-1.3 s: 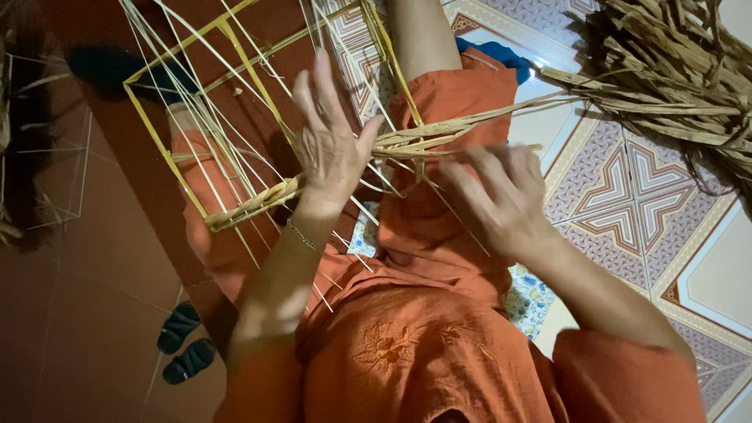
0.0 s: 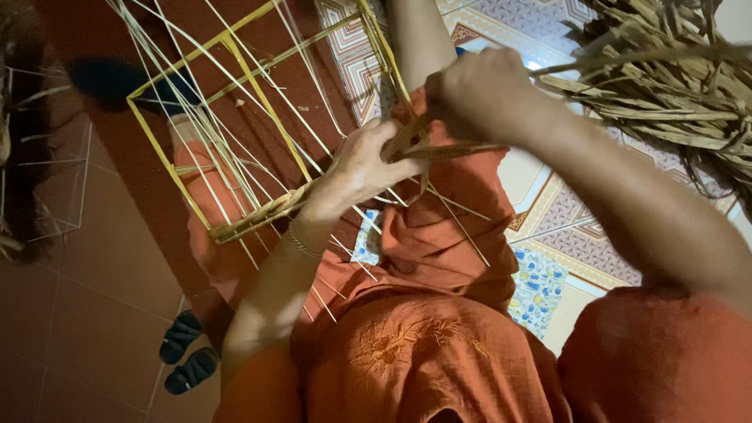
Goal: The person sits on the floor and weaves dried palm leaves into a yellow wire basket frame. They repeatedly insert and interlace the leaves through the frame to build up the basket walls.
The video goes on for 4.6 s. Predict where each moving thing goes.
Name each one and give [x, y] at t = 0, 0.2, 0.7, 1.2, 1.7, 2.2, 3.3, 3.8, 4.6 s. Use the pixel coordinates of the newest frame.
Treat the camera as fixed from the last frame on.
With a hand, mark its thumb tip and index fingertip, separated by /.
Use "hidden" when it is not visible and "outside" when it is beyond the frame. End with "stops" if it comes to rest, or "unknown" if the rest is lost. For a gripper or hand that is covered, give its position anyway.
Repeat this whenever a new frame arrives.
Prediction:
bunch of dried leaf weaving strands: [429, 143] [444, 134] [433, 150] [430, 144] [425, 138] [433, 128] [437, 147] [450, 138] [434, 139]
left hand: [411, 164]/[397, 152] [407, 135]/[405, 132] [391, 141]/[389, 135] [377, 115]/[384, 110] [403, 136]/[363, 78] [414, 138]/[408, 132] [413, 147]/[416, 136] [434, 134]/[433, 127] [433, 119]/[431, 126]
right hand: [449, 117]/[443, 104] [449, 122]/[448, 119] [421, 149]/[440, 145] [455, 169]/[463, 140] [448, 130]/[442, 118] [447, 117]/[452, 100] [457, 122]/[458, 115] [471, 123]/[479, 100] [450, 151]/[453, 154]

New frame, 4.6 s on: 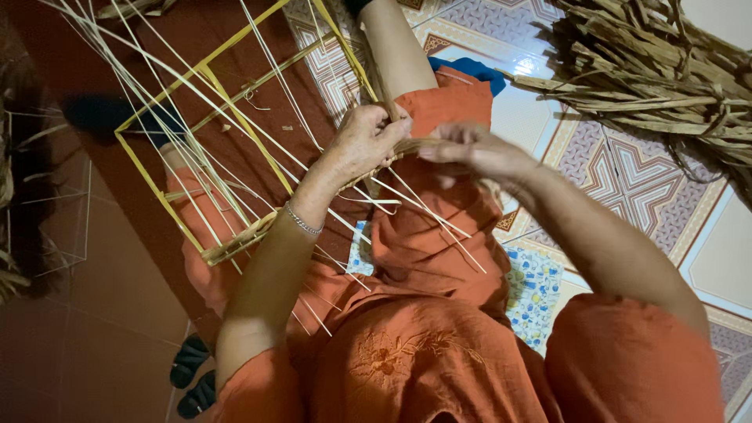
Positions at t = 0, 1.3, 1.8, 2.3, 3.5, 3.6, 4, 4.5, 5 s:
yellow wire basket frame: [255, 134] [255, 129] [256, 129] [257, 129] [250, 151] [252, 152] [253, 152] [252, 154] [251, 147]
bunch of dried leaf weaving strands: [411, 143] [416, 112] [370, 158] [359, 144] [356, 201] [357, 197] [362, 191] [372, 221] [358, 213]
left hand: [408, 124]/[407, 131] [387, 152]/[394, 148] [362, 127]/[353, 104] [364, 133]/[323, 94] [315, 264]/[327, 243] [331, 298]/[347, 284] [356, 162]/[357, 174] [364, 212]/[366, 198] [338, 199]/[330, 198]
right hand: [427, 154]/[432, 156] [408, 124]/[415, 126] [395, 114]/[388, 125] [390, 124]/[387, 125] [387, 184]/[379, 172] [386, 179]/[381, 171] [388, 177]/[385, 173] [381, 183]/[374, 177] [369, 174]/[378, 170]

